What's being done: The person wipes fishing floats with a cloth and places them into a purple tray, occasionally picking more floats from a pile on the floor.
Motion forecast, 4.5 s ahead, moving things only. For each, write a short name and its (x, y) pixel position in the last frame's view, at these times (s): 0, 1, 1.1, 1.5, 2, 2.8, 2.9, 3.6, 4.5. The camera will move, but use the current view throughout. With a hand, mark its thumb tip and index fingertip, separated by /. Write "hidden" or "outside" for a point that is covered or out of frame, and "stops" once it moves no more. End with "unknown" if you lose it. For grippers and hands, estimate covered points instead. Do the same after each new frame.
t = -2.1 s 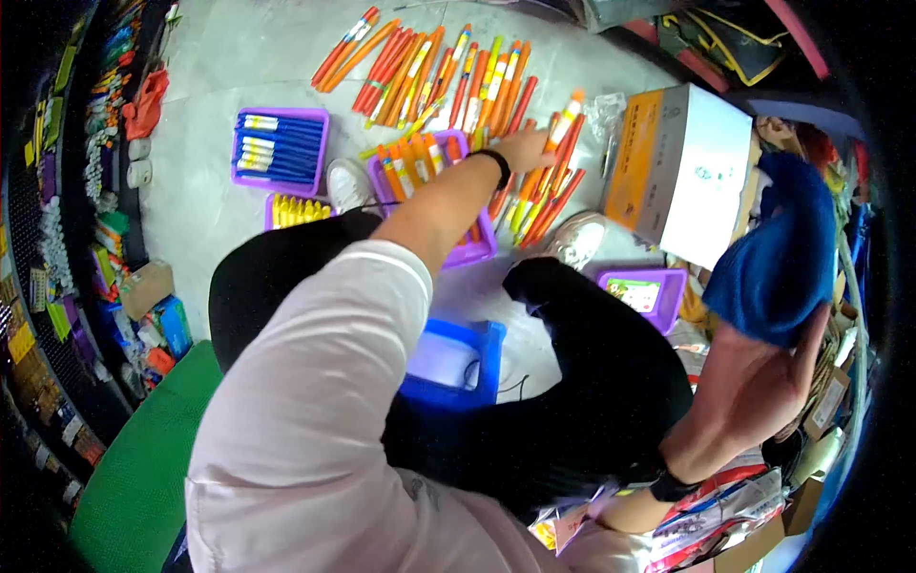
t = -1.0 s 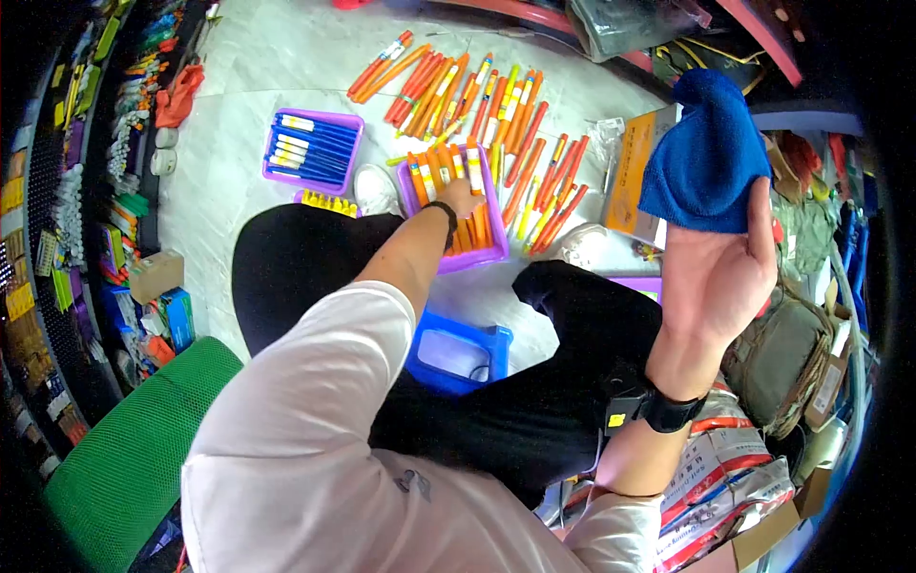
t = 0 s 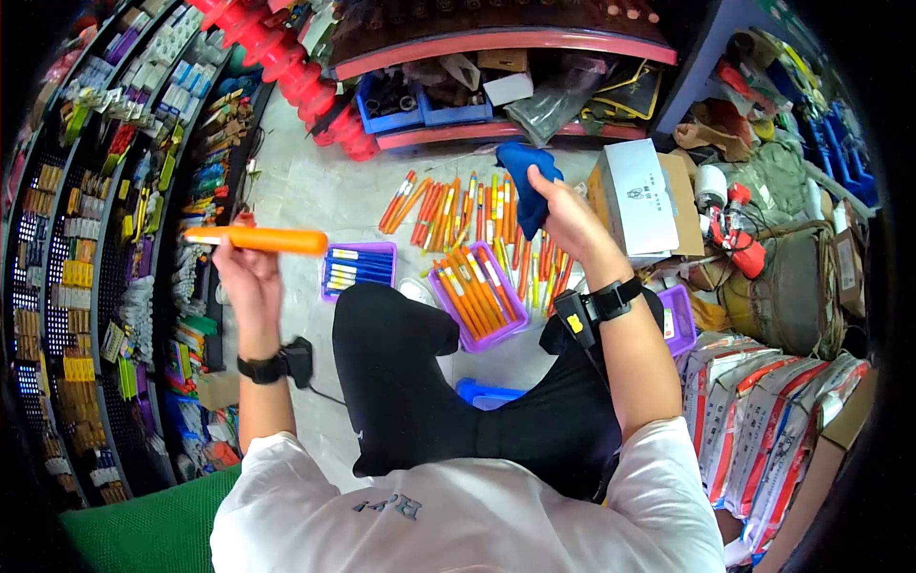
blue cloth: (528, 182) (511, 196) (508, 187) (510, 177) (549, 165) (511, 175) (515, 171) (500, 156) (479, 180)
orange fishing float tube: (255, 238) (456, 246) (468, 238) (482, 254) (485, 242) (481, 255) (479, 254) (477, 258) (470, 257)
left hand: (222, 233)/(241, 222) (453, 209)/(472, 230) (469, 223)/(484, 238) (499, 255)/(498, 257) (494, 249)/(493, 252) (477, 231)/(509, 256) (475, 229)/(511, 256) (473, 224)/(509, 246) (493, 254)/(487, 249)
right hand: (535, 165)/(514, 176) (532, 166)/(507, 174) (526, 164)/(499, 167) (523, 169)/(505, 173) (568, 148)/(547, 142) (538, 156)/(512, 150) (538, 156)/(515, 150) (509, 184)/(500, 179) (487, 201)/(481, 206)

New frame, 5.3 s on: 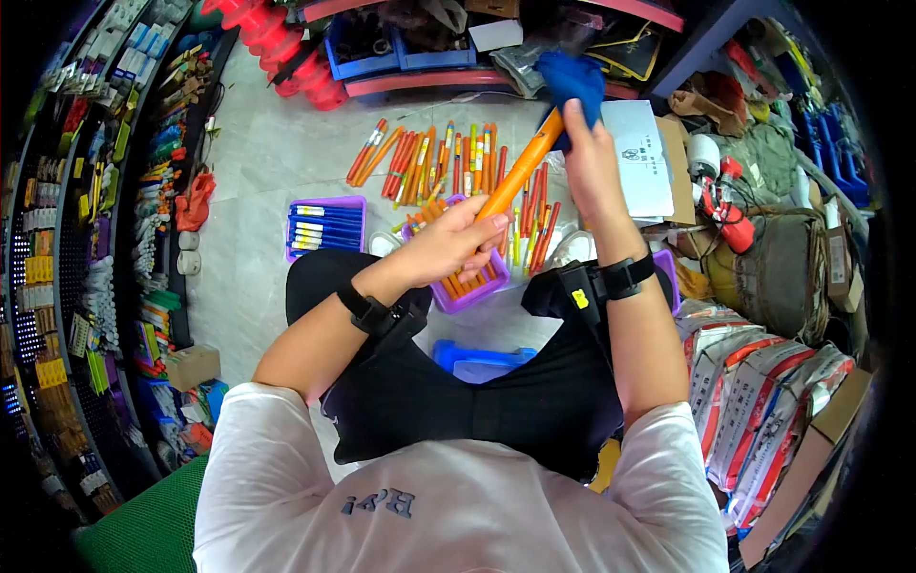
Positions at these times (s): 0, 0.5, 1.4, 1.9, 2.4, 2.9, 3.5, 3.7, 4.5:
blue cloth: (572, 86) (507, 94) (541, 90) (575, 120) (488, 122) (498, 131) (474, 211) (499, 166) (490, 117)
orange fishing float tube: (515, 179) (480, 178) (499, 170) (476, 131) (473, 131) (488, 137) (497, 184) (485, 118) (473, 135)
left hand: (505, 218)/(512, 221) (486, 201)/(485, 214) (479, 228)/(493, 220) (493, 209)/(492, 203) (472, 192)/(462, 161) (491, 214)/(486, 192) (425, 194)/(442, 153) (443, 191)/(444, 163) (471, 188)/(452, 179)
right hand: (569, 103)/(561, 93) (509, 128)/(498, 111) (558, 103)/(551, 95) (589, 104)/(565, 107) (484, 142)/(471, 156) (523, 116)/(497, 116) (505, 152)/(466, 165) (560, 115)/(507, 111) (494, 134)/(473, 138)

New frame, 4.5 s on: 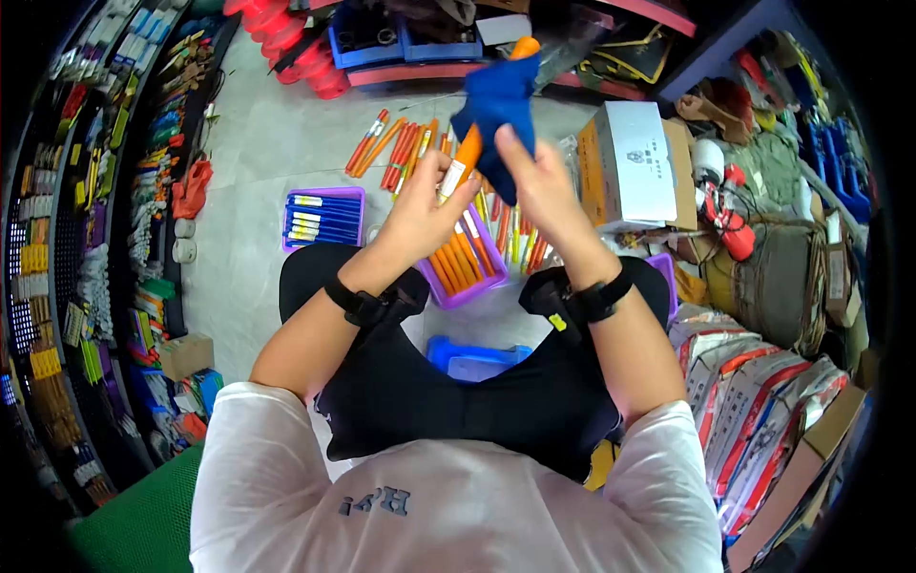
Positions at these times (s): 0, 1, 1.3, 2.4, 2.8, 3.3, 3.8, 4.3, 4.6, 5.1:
blue cloth: (498, 115) (561, 101) (503, 120) (555, 99) (596, 96) (597, 114) (608, 107) (606, 116) (603, 116) (597, 117)
orange fishing float tube: (479, 132) (507, 168) (482, 147) (497, 167) (462, 166) (250, 73) (457, 226) (463, 235) stops
left hand: (476, 187)/(456, 176) (494, 199)/(494, 202) (485, 189)/(461, 180) (484, 195)/(470, 182) (431, 185)/(435, 176) (252, 89)/(253, 67) (446, 208)/(451, 207) (460, 240)/(464, 236) (462, 212)/(456, 211) (464, 199)/(461, 198)
right hand: (502, 133)/(480, 136) (585, 93)/(554, 84) (520, 122)/(498, 123) (577, 92)/(552, 84) (642, 92)/(612, 68) (643, 99)/(616, 73) (662, 103)/(631, 71) (653, 105)/(624, 82) unknown

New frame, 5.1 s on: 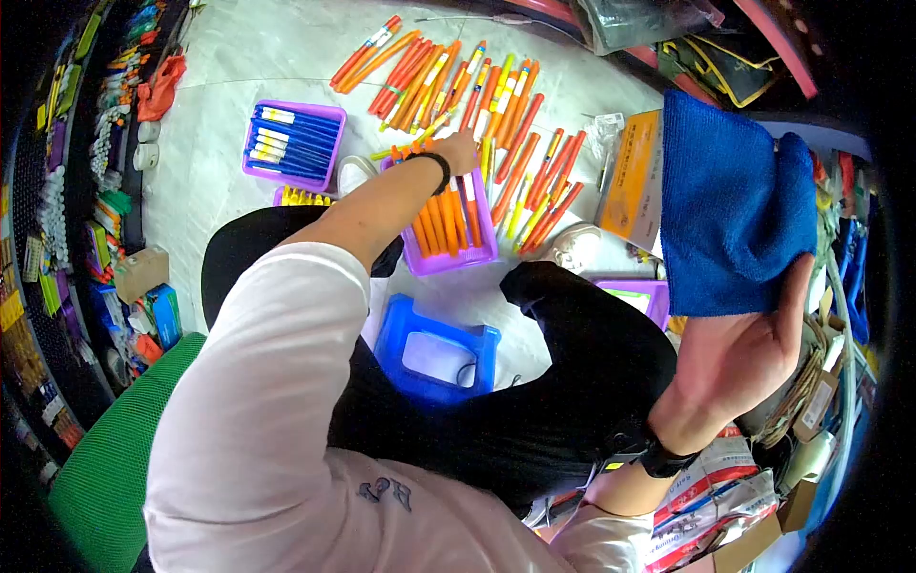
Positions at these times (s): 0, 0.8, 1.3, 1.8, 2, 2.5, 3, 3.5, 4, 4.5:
blue cloth: (733, 208) (720, 196) (722, 207) (708, 197) (703, 194) (704, 199) (705, 204) (741, 223) (733, 218) (726, 213)
left hand: (469, 152)/(465, 149) (478, 166)/(461, 139) (449, 133)/(442, 137) (433, 158)/(433, 129) (446, 172)/(463, 166) (459, 198)/(465, 198) (460, 194)/(468, 191) (482, 131)/(477, 127) (495, 132)/(487, 125) (500, 131)/(492, 125)
right hand: (807, 257)/(781, 172) (806, 236)/(768, 147) (801, 250)/(768, 157) unknown

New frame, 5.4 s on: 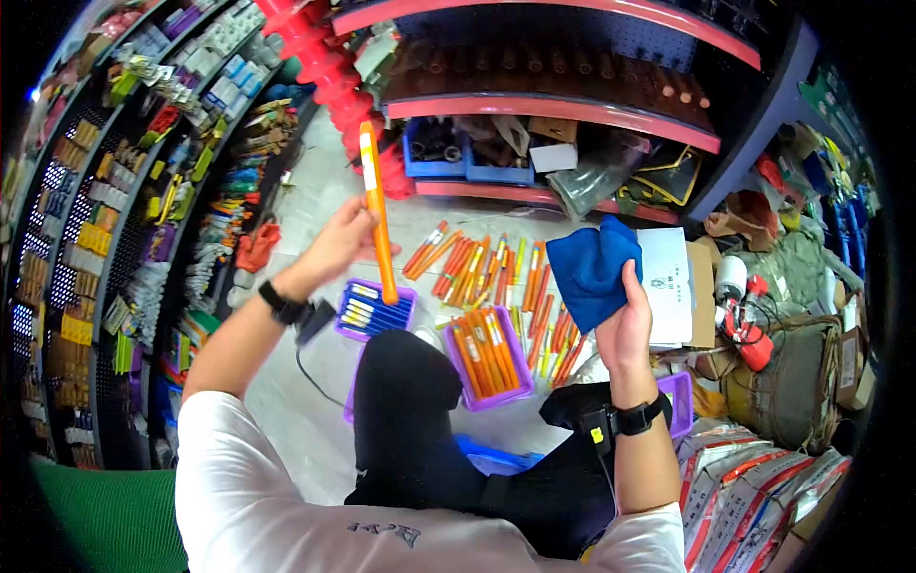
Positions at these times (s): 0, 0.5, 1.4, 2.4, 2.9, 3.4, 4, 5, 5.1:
blue cloth: (591, 269) (593, 272) (568, 274) (579, 262) (563, 266) (572, 253) (559, 269) (572, 261) (550, 260)
orange fishing float tube: (378, 212) (535, 332) (546, 340) (534, 329) (515, 321) (517, 315) (513, 324) (519, 322) (509, 323)
left hand: (375, 212)/(384, 205) (529, 376)/(541, 346) (526, 368)/(532, 341) (513, 348)/(531, 339) (505, 343)/(521, 337) (504, 326)/(528, 325) (500, 321)/(524, 323) (514, 327)/(542, 331) (505, 319)/(533, 328)
right hand: (637, 259)/(610, 240) (640, 273)/(609, 248) (597, 271)/(576, 262) (615, 265)/(591, 247) (593, 264)/(573, 253) (592, 270)/(573, 246) (589, 261)/(562, 246) (574, 261)/(557, 267) (545, 277)/(538, 273)

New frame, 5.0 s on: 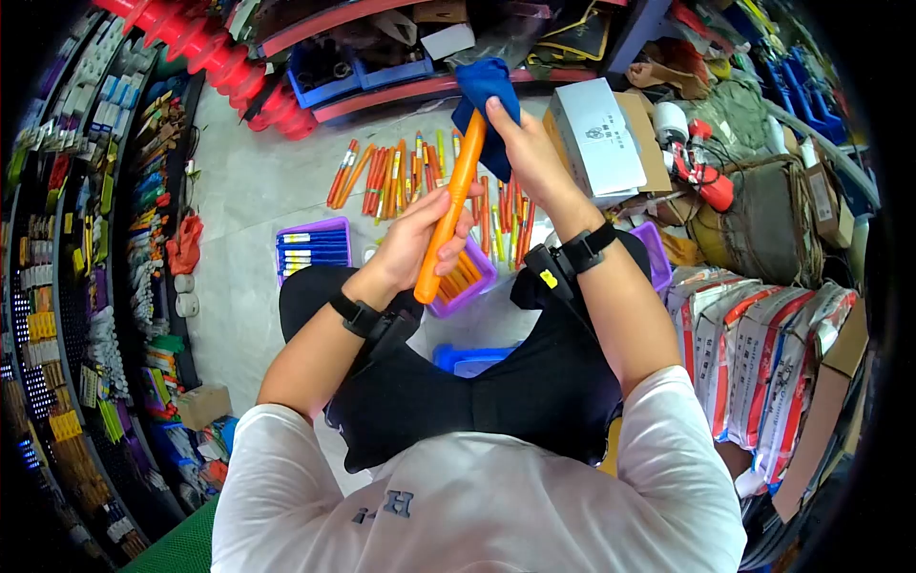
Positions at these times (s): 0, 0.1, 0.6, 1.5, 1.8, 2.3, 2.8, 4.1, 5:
blue cloth: (488, 106) (462, 109) (464, 112) (434, 153) (444, 209) (513, 99) (469, 95) (525, 125) (537, 100)
orange fishing float tube: (454, 198) (442, 202) (445, 203) (444, 148) (451, 198) (419, 147) (443, 169) (219, 158) (463, 245)
left hand: (445, 190)/(479, 189) (432, 186)/(468, 188) (433, 188)/(470, 200) (427, 180)/(455, 219) (411, 197)/(404, 155) (426, 187)/(420, 179) (457, 200)/(450, 199) (189, 153)/(216, 126) (464, 254)/(469, 251)
right hand: (490, 102)/(474, 119) (461, 126)/(454, 129) (467, 113)/(455, 127) (457, 126)/(438, 141) (456, 162)/(440, 180) (565, 77)/(519, 61) (476, 105)/(458, 113) (567, 75)/(530, 61) (574, 78)/(537, 68)

